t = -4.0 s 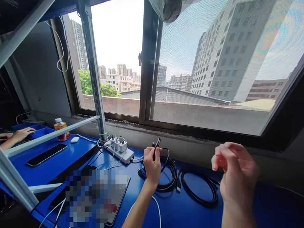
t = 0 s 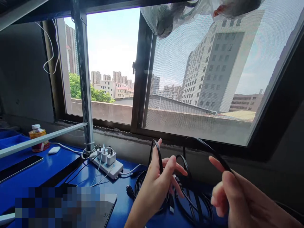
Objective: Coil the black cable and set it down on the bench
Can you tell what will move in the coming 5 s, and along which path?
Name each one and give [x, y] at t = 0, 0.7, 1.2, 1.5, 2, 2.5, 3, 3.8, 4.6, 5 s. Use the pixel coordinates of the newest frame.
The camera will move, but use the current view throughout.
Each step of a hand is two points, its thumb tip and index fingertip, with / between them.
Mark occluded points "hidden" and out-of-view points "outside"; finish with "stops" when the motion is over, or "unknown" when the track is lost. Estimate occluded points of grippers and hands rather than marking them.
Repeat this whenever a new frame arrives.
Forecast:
black HDMI cable: [188, 171] [177, 171] [165, 172] [169, 166] [157, 173] [175, 174] [161, 175] [181, 167] [174, 172] [195, 174]
left hand: [178, 157]/[159, 141] [162, 153]/[143, 133] [142, 141]/[129, 127] [146, 143]/[145, 137] [156, 145]/[163, 158] [148, 143]/[149, 174] [152, 142]/[147, 173] [168, 161]/[159, 141] [160, 146]/[153, 166] [175, 168]/[172, 187]

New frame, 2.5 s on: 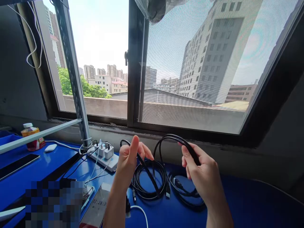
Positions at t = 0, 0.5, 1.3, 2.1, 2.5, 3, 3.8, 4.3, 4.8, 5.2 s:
black HDMI cable: [166, 163] [153, 165] [173, 157] [166, 162] [186, 162] [187, 147] [172, 154] [175, 155] [174, 156] [177, 161]
left hand: [138, 135]/[141, 165] [143, 134]/[139, 164] [161, 152]/[152, 134] [152, 137]/[146, 158] [169, 158]/[165, 176] [175, 150]/[181, 158] [154, 139]/[152, 147] [147, 136]/[157, 146] [153, 139]/[153, 153] [154, 146]/[169, 141]
right hand: [181, 145]/[176, 150] [154, 161]/[155, 149] [184, 152]/[179, 144] [172, 155]/[170, 143] [198, 153]/[201, 145] [213, 148]/[218, 135] [185, 148]/[187, 135] [189, 147]/[190, 138] [190, 146]/[192, 144] [193, 145]/[195, 145]

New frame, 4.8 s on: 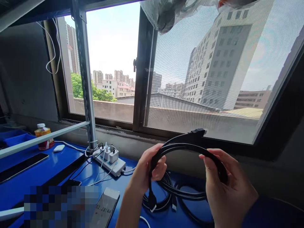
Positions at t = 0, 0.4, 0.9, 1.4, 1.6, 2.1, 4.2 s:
black HDMI cable: [185, 165] [188, 170] [188, 168] [177, 163] [174, 164] [175, 167] [200, 200]
left hand: [163, 145]/[163, 160] [164, 153]/[179, 148] [180, 157]/[179, 150] [168, 147]/[169, 155] [166, 146]/[165, 158] [162, 145]/[162, 158] [188, 200]/[179, 179]
right hand: [202, 155]/[203, 153] [206, 154]/[207, 154] [204, 151]/[211, 141] [193, 148]/[191, 151] [191, 149]/[189, 165] [206, 151]/[186, 144] [207, 183]/[208, 184]

